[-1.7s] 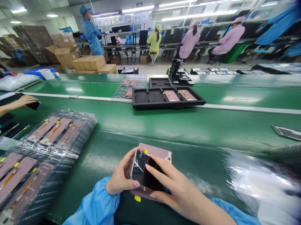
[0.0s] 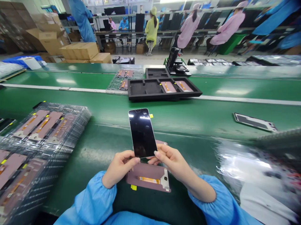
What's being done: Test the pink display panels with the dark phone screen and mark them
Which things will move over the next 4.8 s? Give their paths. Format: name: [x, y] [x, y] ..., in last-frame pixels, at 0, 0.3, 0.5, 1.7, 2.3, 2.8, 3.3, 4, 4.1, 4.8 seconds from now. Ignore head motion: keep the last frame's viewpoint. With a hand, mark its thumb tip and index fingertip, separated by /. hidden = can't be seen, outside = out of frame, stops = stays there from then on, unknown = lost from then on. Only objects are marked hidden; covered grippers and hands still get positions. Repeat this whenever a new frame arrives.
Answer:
phone with black screen: [142, 133] [143, 133] [145, 133] [119, 111] [50, 97] stops
pink-backed display panel: [148, 177] [148, 177] [148, 177] [145, 173] [154, 173] [228, 150] [269, 138] [227, 162] [204, 159] [153, 163]
black and silver phone frame: [255, 122] [255, 122] [255, 122] [255, 122] [255, 122] [255, 122] [235, 106] hidden hidden [151, 180]
left hand: [141, 159]/[140, 162] [140, 156]/[136, 167] [138, 155]/[136, 166] [112, 110]/[109, 106] [125, 121]/[121, 115] [185, 116]/[184, 107] [193, 116]/[193, 104] [141, 140]/[139, 119] [136, 154]/[136, 127] [139, 176]/[138, 138]
right hand: [154, 152]/[147, 149] [155, 151]/[146, 148] [156, 148]/[145, 148] [144, 182]/[138, 169] [162, 162]/[149, 150] [225, 121]/[183, 132] [289, 128]/[203, 127] [239, 169]/[196, 125] [205, 173]/[183, 130] [156, 174]/[150, 148]

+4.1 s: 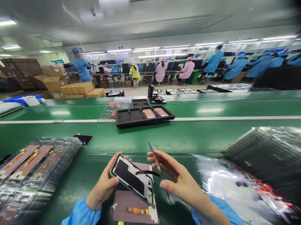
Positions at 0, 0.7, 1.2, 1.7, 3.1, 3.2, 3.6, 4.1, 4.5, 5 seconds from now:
pink-backed display panel: [159, 171] [135, 186] [137, 185] [131, 186] [130, 186] [131, 187] [131, 188] [131, 185] [128, 184] [126, 168]
black and silver phone frame: [132, 179] [115, 186] [115, 180] [118, 183] [119, 182] [120, 183] [123, 182] [125, 178] [121, 175] [119, 164]
left hand: [118, 177]/[121, 152] [120, 199]/[123, 163] [124, 200]/[124, 164] [127, 203]/[125, 165] [129, 203]/[125, 165] [129, 204]/[124, 165] [129, 208]/[125, 167] [122, 189]/[125, 165] [112, 169]/[122, 164] [122, 174]/[128, 170]
right hand: [160, 183]/[151, 151] [138, 198]/[133, 172] [134, 203]/[131, 175] [133, 205]/[130, 177] [130, 206]/[127, 176] [131, 207]/[127, 177] [131, 208]/[127, 177] [130, 211]/[130, 172] [136, 178]/[141, 191] [136, 175]/[134, 186]

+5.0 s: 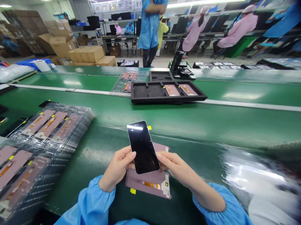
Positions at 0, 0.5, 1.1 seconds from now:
pink-backed display panel: [143, 147] [147, 137] [146, 136]
black and silver phone frame: [143, 147] [147, 137] [146, 136]
left hand: [138, 152]/[143, 148] [144, 160]/[141, 167] [143, 156]/[139, 167]
right hand: [155, 156]/[150, 164] [157, 155]/[149, 151] [158, 151]/[148, 147]

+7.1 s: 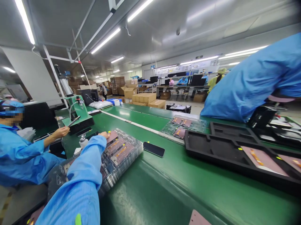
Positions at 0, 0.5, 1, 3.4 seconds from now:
pink-backed display panel: [106, 135] [108, 131] [181, 200] outside
clear plastic tray: [106, 159] [106, 159] [106, 159] [247, 215]
left hand: [112, 134]/[110, 133] [111, 127]/[110, 128] [173, 187]/[171, 182] outside

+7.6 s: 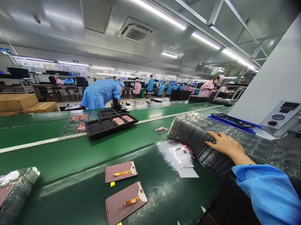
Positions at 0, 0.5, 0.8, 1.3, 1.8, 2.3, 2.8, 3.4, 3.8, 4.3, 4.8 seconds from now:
pink-backed display panel: [126, 202] [126, 202] [126, 202] [128, 205] [146, 170] [162, 163] [164, 158] [162, 159] [161, 157] [137, 170] [136, 177]
clear plastic tray: [221, 130] [210, 117] [210, 117] [210, 117] [210, 117] [210, 117] [210, 117] [210, 117] [210, 117] hidden hidden
black and silver phone frame: [161, 130] [161, 130] [161, 130] [161, 130] [161, 130] [161, 130] [151, 130] [139, 129] [139, 139] [131, 177] [130, 182]
right hand: [205, 139]/[208, 132] [180, 139]/[180, 131] [134, 206]/[127, 195] [141, 219]/[127, 218] [156, 169]/[151, 163] [163, 154]/[155, 162] [161, 153]/[148, 163] [160, 153]/[148, 164] [163, 152]/[151, 154] [147, 193]/[138, 170] [146, 199]/[135, 177]

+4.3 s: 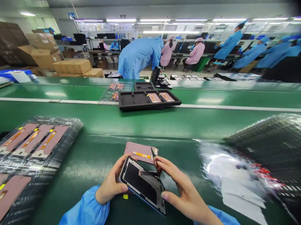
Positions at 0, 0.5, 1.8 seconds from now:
pink-backed display panel: [157, 169] [152, 173] [145, 180]
left hand: [126, 188]/[131, 154] [129, 191]/[134, 156] [140, 195]/[139, 158]
right hand: [161, 193]/[157, 164] [158, 196]/[152, 168] [149, 203]/[144, 176]

